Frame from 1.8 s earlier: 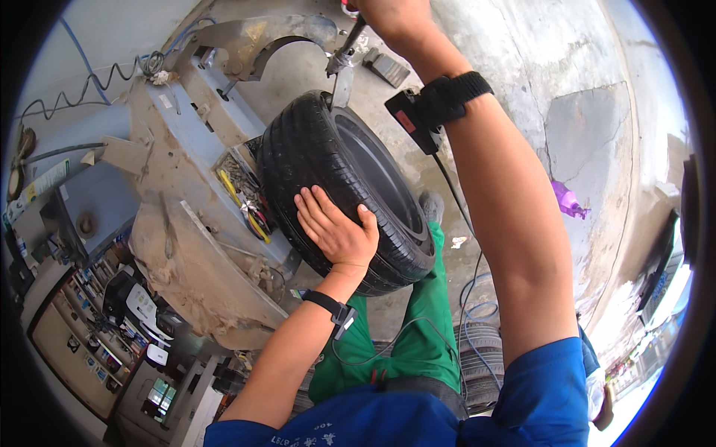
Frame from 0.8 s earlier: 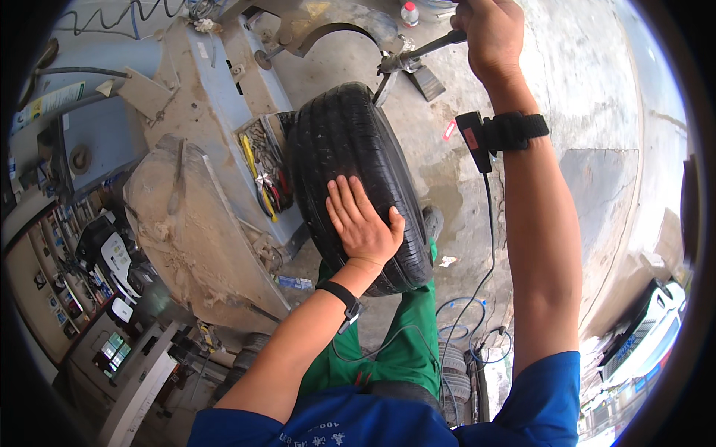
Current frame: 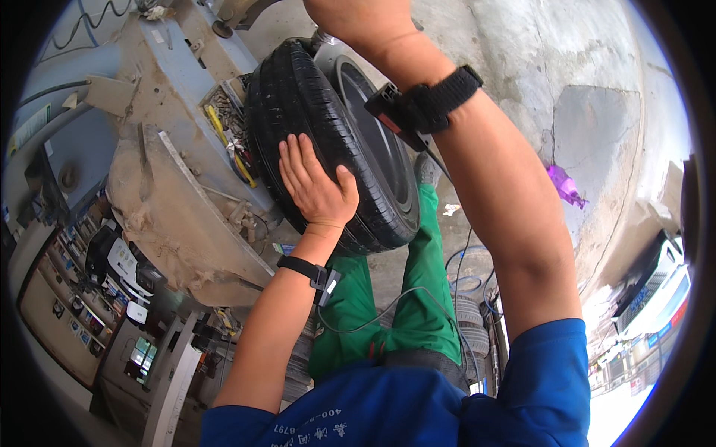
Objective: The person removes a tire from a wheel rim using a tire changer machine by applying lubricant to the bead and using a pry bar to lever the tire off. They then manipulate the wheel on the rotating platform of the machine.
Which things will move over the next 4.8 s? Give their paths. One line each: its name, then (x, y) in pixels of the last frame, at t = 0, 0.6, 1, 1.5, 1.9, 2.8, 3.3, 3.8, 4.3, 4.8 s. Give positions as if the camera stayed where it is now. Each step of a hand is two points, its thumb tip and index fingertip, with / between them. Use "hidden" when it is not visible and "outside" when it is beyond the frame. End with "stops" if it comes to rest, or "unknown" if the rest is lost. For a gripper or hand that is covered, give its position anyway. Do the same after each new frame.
black tire on alloy wheel: (332, 148) (369, 156) (377, 158) (375, 168) (358, 159) (349, 180) (367, 198) (399, 193) (395, 197) (397, 191)
bead breaker arm with blade and lever handle: (324, 40) (347, 36) (361, 34) stops
left hand: (340, 159)/(302, 129) (340, 190)/(304, 161) (339, 193)/(303, 164) (325, 205)/(293, 176) (326, 209)/(295, 179) (405, 258)/(380, 241) (432, 261)/(416, 248) (479, 232)/(460, 216) (419, 251)/(388, 240) (427, 245)/(395, 234)

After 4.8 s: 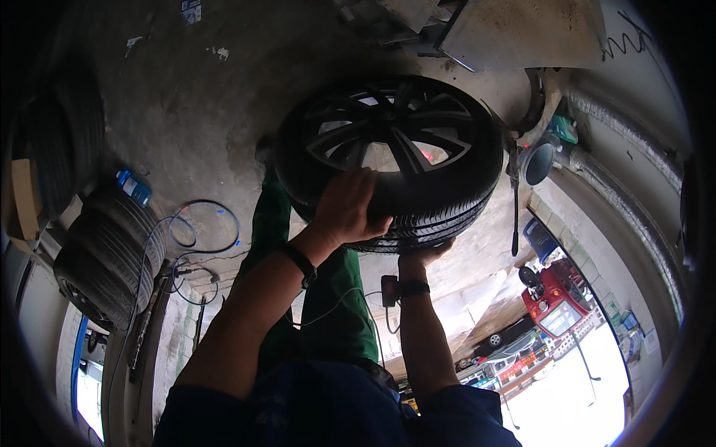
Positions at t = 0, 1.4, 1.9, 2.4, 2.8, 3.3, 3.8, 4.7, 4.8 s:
black tire on alloy wheel: (389, 156) (400, 148) (396, 152) (388, 145) (386, 157) (367, 160) (367, 167) (361, 162) (361, 161)
left hand: (388, 219)/(374, 175) (371, 179)/(359, 147) (317, 166)/(309, 138) (332, 142)/(322, 157) (350, 170)/(337, 177) (346, 211)/(335, 200) (351, 207)/(344, 212) (323, 190)/(311, 180) (326, 187)/(317, 190)
right hand: (453, 237)/(441, 217) (453, 219)/(427, 212) (425, 219)/(427, 222) (419, 209)/(416, 216) (467, 147)/(461, 152) (399, 155)/(404, 145) (402, 165)/(409, 168) (395, 161)/(400, 148) (404, 169)/(406, 154)

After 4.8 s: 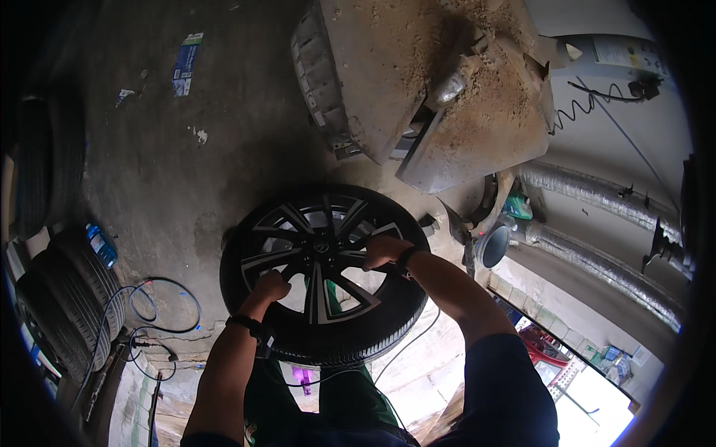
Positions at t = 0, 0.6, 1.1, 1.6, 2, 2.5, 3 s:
black tire on alloy wheel: (323, 266) (304, 290) (176, 358) hidden hidden outside (525, 23)
left hand: (289, 289)/(280, 290) (272, 304)/(263, 301) (215, 407)/(207, 401) (526, 230)/(516, 227) (486, 184)/(434, 148) outside outside
right hand: (364, 273)/(366, 259) (339, 289)/(342, 276) outside/(281, 439) unknown

